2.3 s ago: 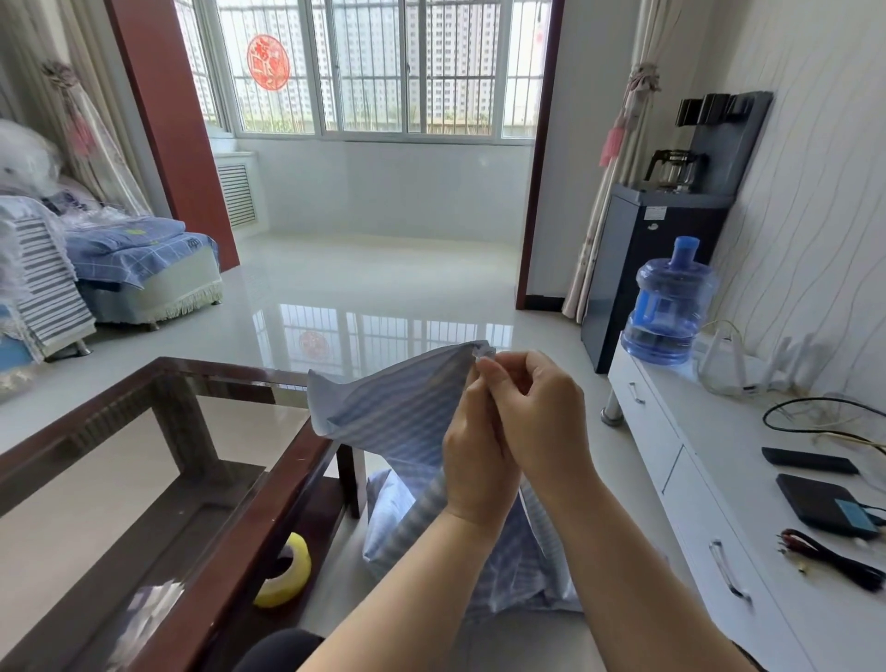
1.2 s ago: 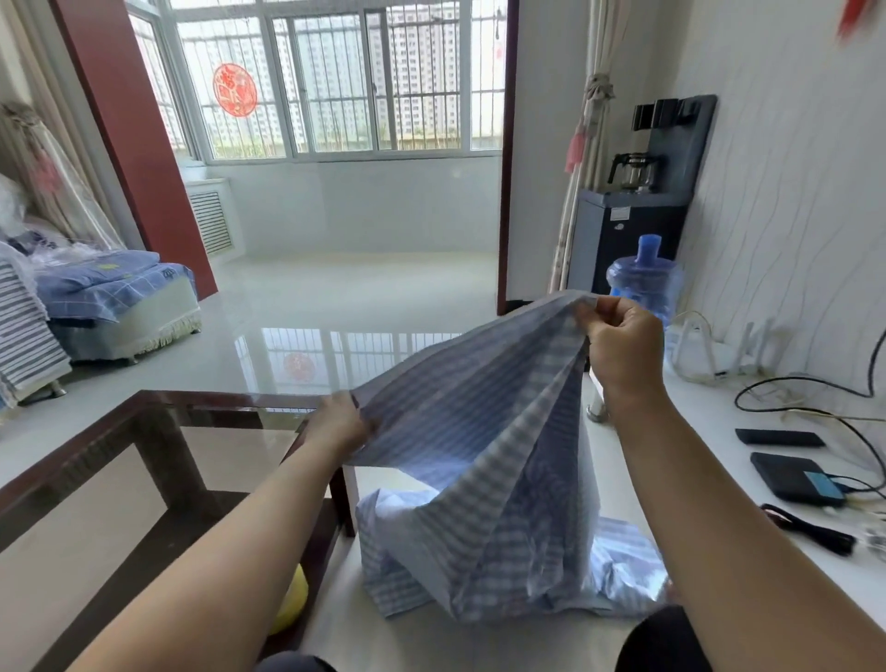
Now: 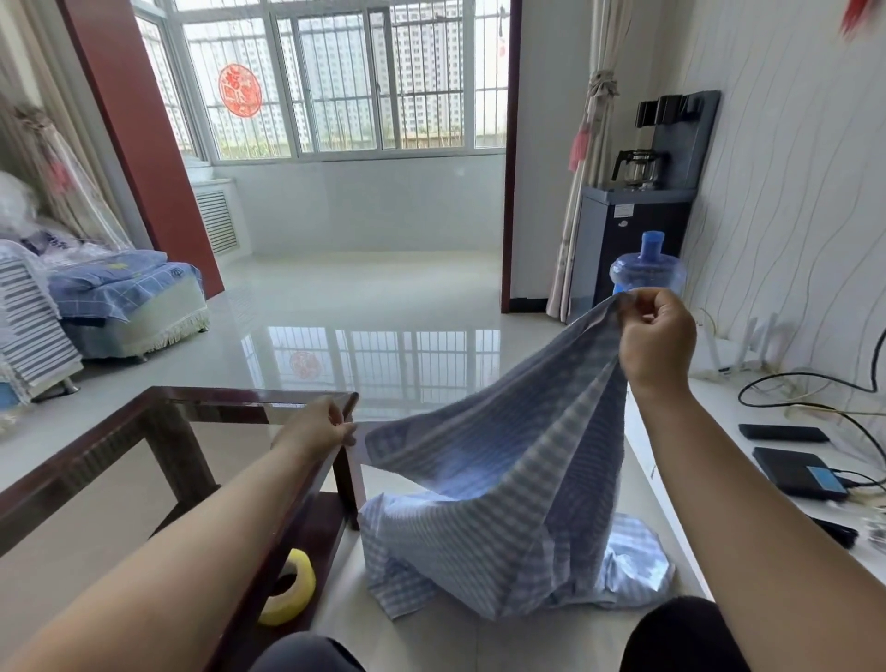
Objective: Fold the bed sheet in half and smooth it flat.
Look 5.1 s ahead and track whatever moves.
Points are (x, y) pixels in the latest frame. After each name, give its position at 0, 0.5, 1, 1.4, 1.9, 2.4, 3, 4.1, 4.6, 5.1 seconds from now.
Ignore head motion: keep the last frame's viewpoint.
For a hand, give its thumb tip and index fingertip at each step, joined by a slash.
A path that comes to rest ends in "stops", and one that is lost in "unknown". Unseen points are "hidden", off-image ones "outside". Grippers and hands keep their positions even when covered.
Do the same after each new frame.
blue and white checked bed sheet: (512, 478) (507, 482) (505, 475) (515, 461) (526, 397) (538, 347) (537, 283) (537, 269) (510, 241) (481, 296)
left hand: (357, 420)/(339, 424) (396, 479)/(409, 487) (381, 463)/(388, 445) (354, 435)/(363, 431) (382, 274)/(371, 289) (349, 206)/(303, 204) (323, 72)/(302, 56) (343, 31)/(315, 18) outside (320, 111)/(242, 69)
right hand: (626, 294)/(626, 298) (597, 277)/(597, 281) (588, 277)/(590, 280) (645, 277)/(641, 273) (712, 213)/(698, 206) (773, 112)/(754, 96) outside (822, 11)/(798, 6) (839, 17)/outside (692, 3)/(684, 8)

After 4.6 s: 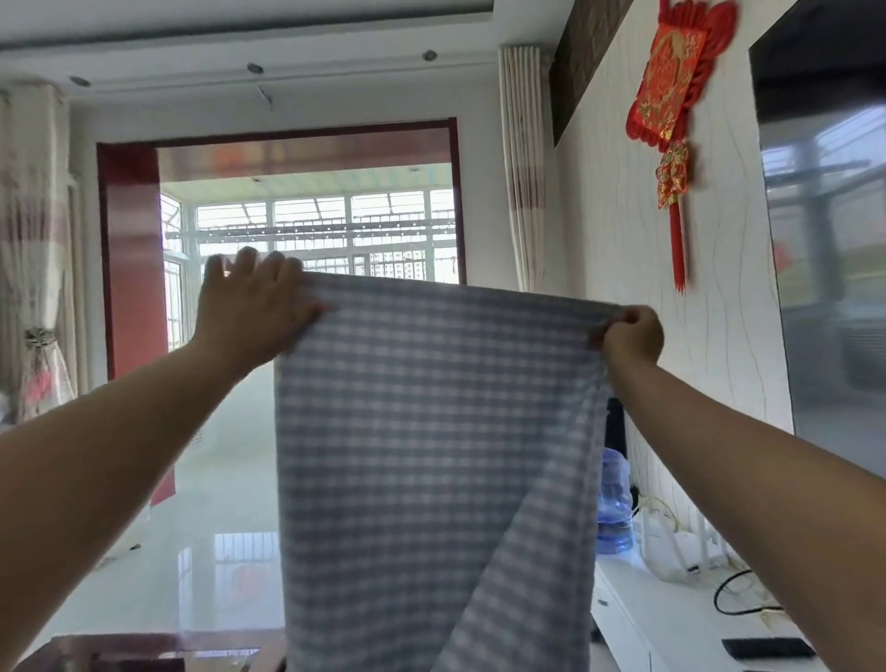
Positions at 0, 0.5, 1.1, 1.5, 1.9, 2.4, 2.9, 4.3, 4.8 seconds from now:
blue and white checked bed sheet: (436, 478) (417, 525) (383, 618) (355, 625) (318, 624) (330, 583) (360, 597) outside outside
left hand: (320, 297)/(273, 279) (295, 384)/(243, 359) (433, 358)/(419, 382) (397, 352)/(391, 368) (356, 353)/(346, 375) (200, 361)/(198, 386) (225, 409)/(233, 406) outside outside
right hand: (624, 330)/(612, 314) (536, 324)/(533, 325) (440, 421)/(458, 389) (450, 541)/(455, 534) (451, 655)/(452, 645) (504, 439)/(502, 449) (478, 570)/(493, 588) outside outside

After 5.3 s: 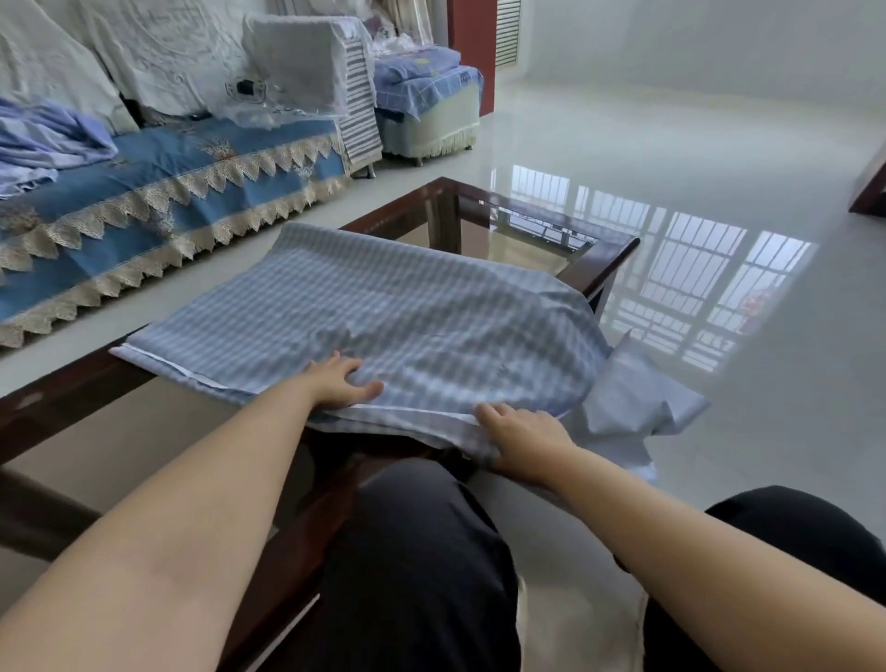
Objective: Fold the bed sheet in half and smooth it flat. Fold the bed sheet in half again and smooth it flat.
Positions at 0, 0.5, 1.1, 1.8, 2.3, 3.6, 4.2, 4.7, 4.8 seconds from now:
blue and white checked bed sheet: (408, 339) (424, 346) (446, 360) (431, 363) (422, 363) (431, 360) (473, 367) (492, 376) (504, 377)
left hand: (383, 386)/(358, 360) (391, 390)/(355, 359) (412, 414)/(370, 356) (312, 398)/(246, 414) (303, 393)/(282, 403) (318, 368)/(265, 394) (489, 336)/(475, 312) (494, 320)/(476, 303) (492, 319)/(474, 301)
right hand: (478, 453)/(479, 418) (595, 375)/(572, 357) (585, 443)/(599, 457) (568, 309)/(583, 288) (567, 293)/(571, 292) (506, 281)/(513, 260) (650, 346)/(665, 350) (631, 322)/(638, 335) (665, 312)/(664, 328)

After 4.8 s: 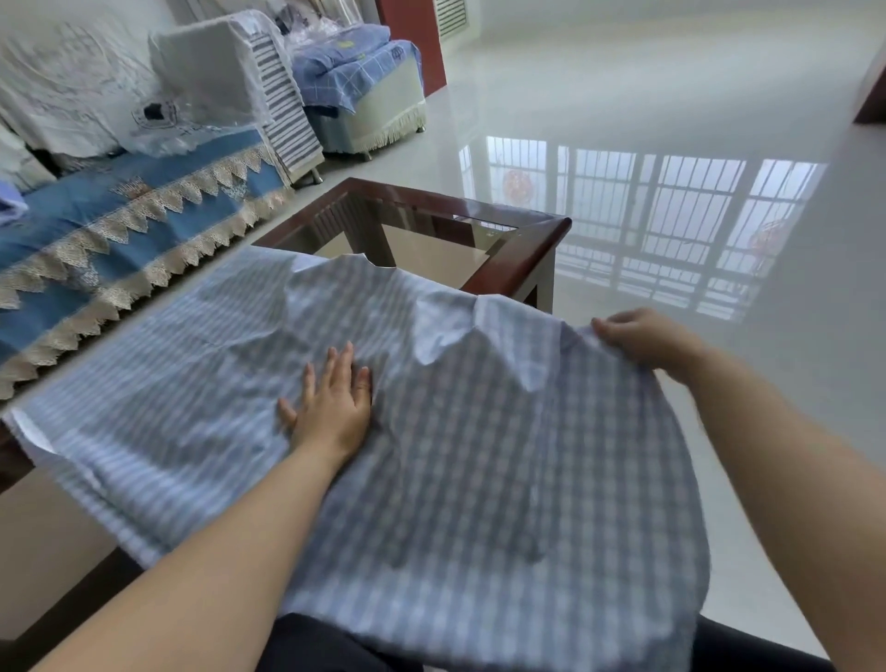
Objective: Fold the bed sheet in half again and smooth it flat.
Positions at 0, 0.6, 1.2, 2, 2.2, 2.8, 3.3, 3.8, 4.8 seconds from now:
blue and white checked bed sheet: (388, 443) (357, 431) (362, 426) (372, 432) (358, 441) (324, 474) (327, 463) (345, 429) (315, 463)
left hand: (362, 369)/(346, 345) (356, 367)/(346, 348) (438, 352)/(427, 319) (433, 369)/(422, 333) (427, 380)/(413, 339) (342, 652)/(351, 515) (205, 384)/(201, 410) (312, 492)/(296, 431) (181, 543)/(168, 541)
right hand: (594, 319)/(597, 340) (606, 384)/(601, 390) (620, 425)/(609, 420) (652, 445)/(643, 441) (634, 470)/(588, 489) (543, 532)/(537, 537) (555, 298)/(516, 321) (480, 393)/(492, 436) outside

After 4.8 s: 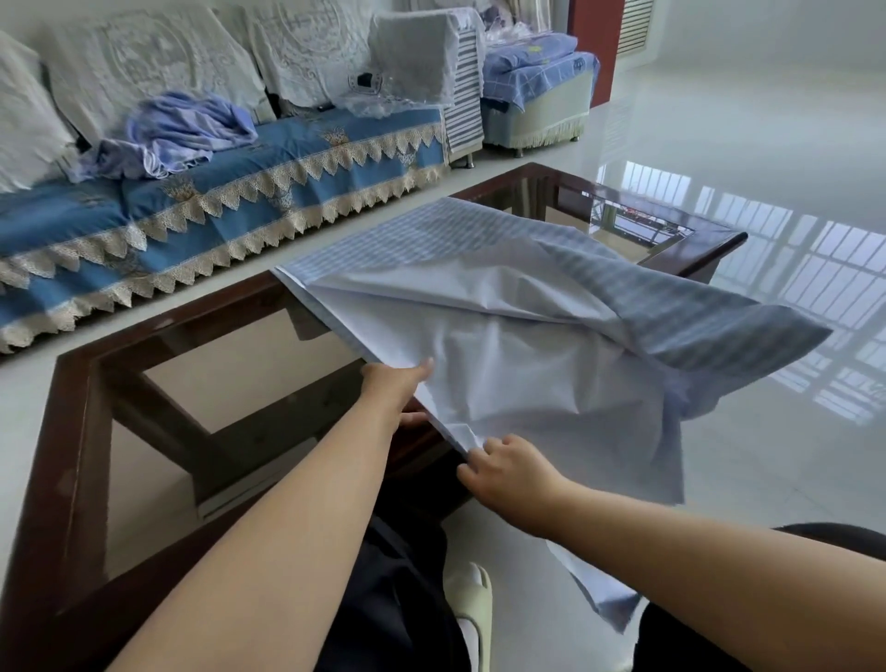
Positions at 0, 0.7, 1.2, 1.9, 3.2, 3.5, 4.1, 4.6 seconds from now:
blue and white checked bed sheet: (533, 339) (522, 331) (520, 351) (557, 368) (589, 391) (608, 392) (566, 389) (562, 375)
left hand: (433, 362)/(408, 366) (471, 447)/(474, 468) (545, 485)/(538, 476) (647, 516)/(650, 506) (569, 552)/(555, 558) (578, 549)/(581, 567) (574, 552)/(571, 572) (610, 637)/outside
right hand: (511, 495)/(492, 488) (582, 354)/(605, 339) (632, 404)/(641, 423) (722, 506)/(695, 538) (850, 392)/(816, 414) outside/(885, 402) (724, 434)/(725, 442) (821, 462)/(812, 460)

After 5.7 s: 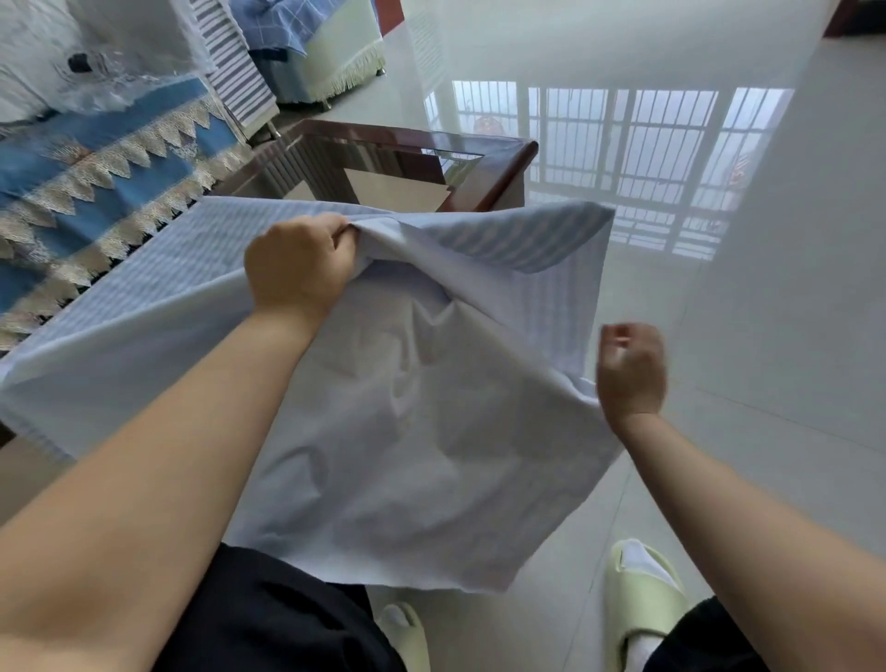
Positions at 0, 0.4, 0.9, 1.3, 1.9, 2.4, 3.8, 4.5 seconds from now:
blue and white checked bed sheet: (360, 381) (341, 348) (345, 358) (357, 350) (348, 353) (337, 357) (332, 373) (320, 391)
left hand: (343, 221)/(335, 237) (368, 226)/(346, 162) (361, 277)/(360, 262) (410, 262)/(416, 261) (373, 266)/(365, 249) (337, 309)/(336, 276) (164, 505)/(148, 554) (101, 573)/(82, 581)
right hand: (604, 328)/(607, 340) (445, 298)/(462, 248) (456, 276)/(467, 291) (464, 271)/(475, 289) (458, 276)/(479, 296) (428, 272)/(442, 295) (413, 251)/(449, 267) (404, 295)/(414, 301)

